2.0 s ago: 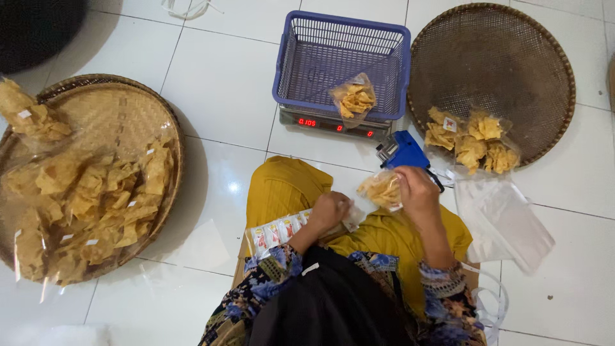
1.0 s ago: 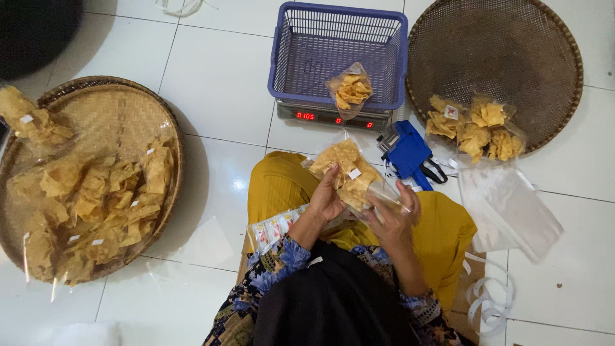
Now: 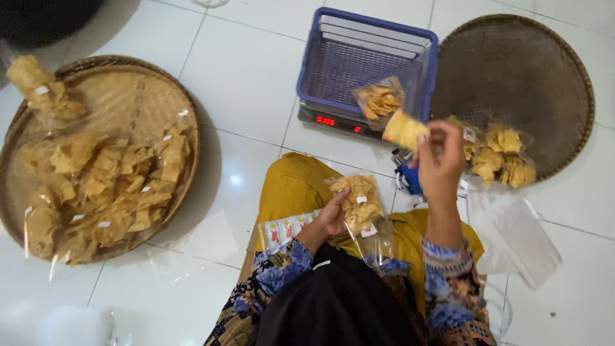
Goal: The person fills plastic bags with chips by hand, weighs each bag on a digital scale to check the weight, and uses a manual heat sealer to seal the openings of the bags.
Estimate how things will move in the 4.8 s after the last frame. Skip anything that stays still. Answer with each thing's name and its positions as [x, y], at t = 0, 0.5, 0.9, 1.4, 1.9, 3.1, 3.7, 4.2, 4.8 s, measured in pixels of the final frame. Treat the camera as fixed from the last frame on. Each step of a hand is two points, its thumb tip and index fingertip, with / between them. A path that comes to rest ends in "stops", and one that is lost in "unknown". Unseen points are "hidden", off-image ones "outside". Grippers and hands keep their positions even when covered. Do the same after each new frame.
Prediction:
partly filled clear bag of chips: [361, 207] [364, 207] [364, 208] [364, 209] [361, 207] [355, 193] [362, 206] [365, 210] [366, 210]
yellow chip: [405, 130] [388, 101] [382, 98] [382, 98] [382, 98] [382, 98] hidden hidden hidden
yellow chip: hidden hidden hidden hidden hidden [408, 231] [383, 96] [381, 102] [381, 102]
left hand: [348, 188]/[368, 193] [353, 189]/[370, 194] [354, 190]/[371, 196] [352, 190]/[372, 196] [347, 188]/[368, 194] [336, 177]/[359, 179] [346, 188]/[366, 196] [351, 192]/[370, 202] [352, 191]/[369, 199]
right hand: [422, 137]/[431, 127] [397, 94]/[396, 94] [392, 118]/[398, 106] [396, 257]/[395, 245] [375, 242]/[373, 231] [428, 235]/[432, 237] [391, 108]/[397, 112] [407, 216]/[411, 212] [391, 171]/[395, 164]

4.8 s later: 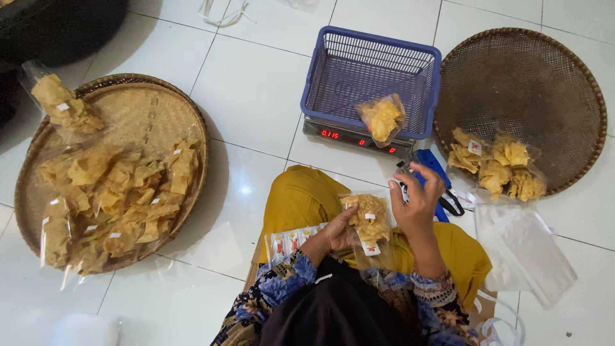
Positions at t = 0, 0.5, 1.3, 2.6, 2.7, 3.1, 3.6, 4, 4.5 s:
clear bag of chips: [382, 118] [384, 120] [521, 110] [475, 140] stops
partly filled clear bag of chips: [370, 222] [370, 223] [369, 223] [398, 218] [401, 226] [417, 240] [402, 232] [398, 225] [398, 225]
clear bag of chips with price sticker: [183, 168] [183, 168] [183, 168] [183, 168] [183, 168] [183, 168] [183, 168] [183, 168] [175, 180]
left hand: [356, 203]/[374, 211] [356, 206]/[375, 215] [356, 205]/[371, 213] [381, 200]/[400, 211] [382, 208]/[396, 219] [338, 195]/[343, 195] [225, 197]/[226, 194] [174, 207]/[157, 201] [160, 179]/[159, 181]
right hand: [392, 184]/[397, 178] [397, 130]/[411, 114] [572, 110]/[554, 109] [427, 249]/[426, 225] [435, 245]/[429, 228] [448, 255]/[441, 242] [425, 259]/[429, 239] [420, 270]/[430, 236] [423, 269]/[433, 243]

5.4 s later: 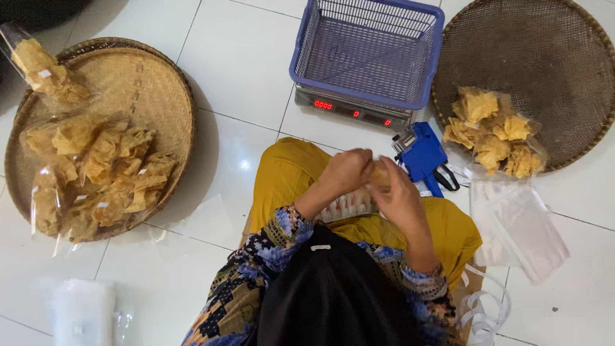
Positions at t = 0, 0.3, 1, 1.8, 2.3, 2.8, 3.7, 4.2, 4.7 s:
clear bag of chips with price sticker: [379, 176] [384, 186] [317, 151] [335, 165] [337, 166] [338, 167] [329, 165] [331, 161] [339, 164]
strip of sauce sachets: [346, 206] [346, 206] [346, 206] [346, 206] [346, 206] [345, 214] [327, 214] stops
single white and red sauce sachet: hidden hidden hidden hidden hidden hidden [390, 212] [372, 198] [351, 181]
left hand: [373, 163]/[367, 163] [382, 172]/[375, 171] [310, 146]/[329, 147] [329, 159]/[345, 162] [331, 163]/[343, 162] [330, 164]/[346, 166] [310, 160]/[335, 159] [318, 161]/[347, 159] [319, 158]/[343, 153]
right hand: [367, 186]/[383, 155] [393, 177]/[394, 168] [379, 197]/[383, 184] [388, 236]/[382, 221] [365, 226]/[366, 215] [362, 212]/[366, 200] [406, 217]/[407, 212] [356, 186]/[358, 177] [369, 204]/[366, 194]

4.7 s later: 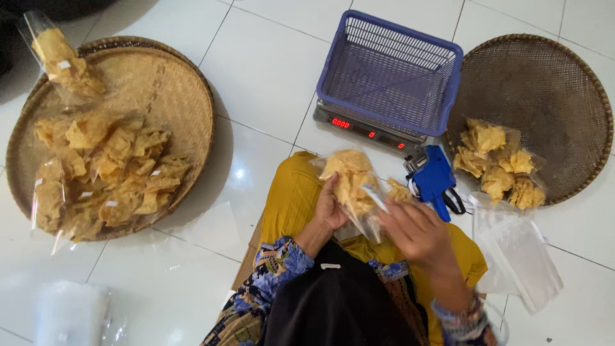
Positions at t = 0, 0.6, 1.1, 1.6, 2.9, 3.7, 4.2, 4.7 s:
partly filled clear bag of chips: [398, 191] [398, 191] [398, 191] [398, 191] [398, 191] [412, 197] [463, 219] [491, 221]
clear bag of chips with price sticker: [351, 181] [348, 176] [344, 174] [351, 175] [310, 143] [330, 178] stops
single white and red sauce sachet: [375, 198] [386, 216] [371, 205] [362, 187] [305, 148] [320, 188] stops
left hand: [335, 172]/[358, 170] [331, 170]/[353, 166] [327, 168]/[351, 165] [336, 171]/[357, 169] [284, 140]/[310, 131] [308, 169]/[331, 167] stops
right hand: [391, 222]/[390, 212] [396, 234]/[391, 222] [381, 228]/[375, 218] [369, 212]/[368, 189] [291, 250]/[280, 238] [383, 226]/[389, 217] [489, 240]/[484, 233] [450, 246]/[448, 234]

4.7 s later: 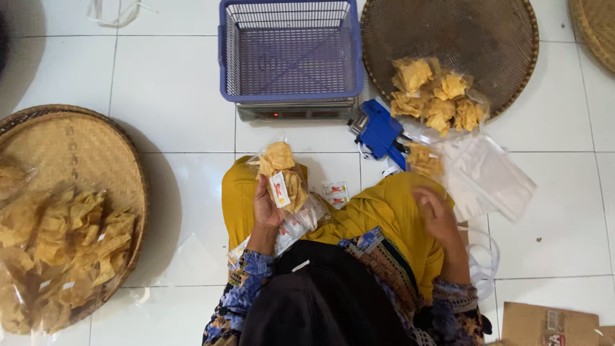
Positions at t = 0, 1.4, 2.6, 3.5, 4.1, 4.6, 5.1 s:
clear bag of chips with price sticker: [283, 176] [306, 176] [324, 171] [336, 177] [362, 182] [349, 191] [338, 185]
single white and red sauce sachet: [280, 189] [305, 181] [322, 158] hidden hidden hidden hidden
yellow chip: hidden [464, 203] [351, 186] hidden hidden hidden hidden
left hand: [259, 176]/[280, 166] [278, 171]/[303, 161] [293, 169]/[318, 156] [308, 171]/[334, 166] [340, 219]/[327, 190] [346, 214]/[343, 162] [336, 201]/[334, 161]
right hand: [419, 199]/[415, 188] [468, 216]/[474, 210] [366, 199]/[363, 190] [351, 201]/[353, 176] [378, 159]/[383, 160] [368, 141]/[369, 151] [485, 194]/[479, 193]

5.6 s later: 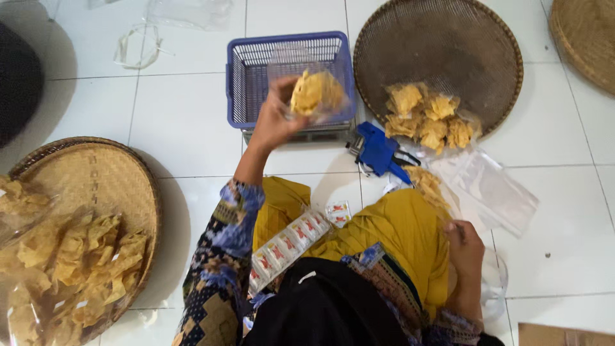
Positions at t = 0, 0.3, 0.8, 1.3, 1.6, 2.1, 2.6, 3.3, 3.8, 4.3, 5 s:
partly filled clear bag of chips: [427, 185] [427, 185] [427, 185] [427, 185] [427, 185] [368, 198] [316, 192] [318, 196] stops
clear bag of chips with price sticker: [317, 94] [312, 81] [307, 111] [299, 109] stops
yellow chip: hidden hidden hidden hidden hidden hidden hidden [329, 193] [355, 178] [304, 111] [297, 106]
left hand: [314, 122]/[300, 80] [315, 98]/[304, 74] [299, 127]/[299, 93] [283, 154]/[282, 144] [329, 211]/[332, 204] [325, 196]/[355, 206] [282, 181]/[308, 172] [286, 183]/[309, 176] stops
right hand: [451, 226]/[452, 224] [452, 235]/[456, 233] [453, 230]/[457, 230] [455, 228]/[469, 221] [458, 205]/[461, 203] [403, 192]/[400, 186] [353, 222]/[354, 214] [343, 210]/[344, 190] [379, 175]/[378, 170] [325, 110]/[328, 109] [329, 126]/[331, 110]

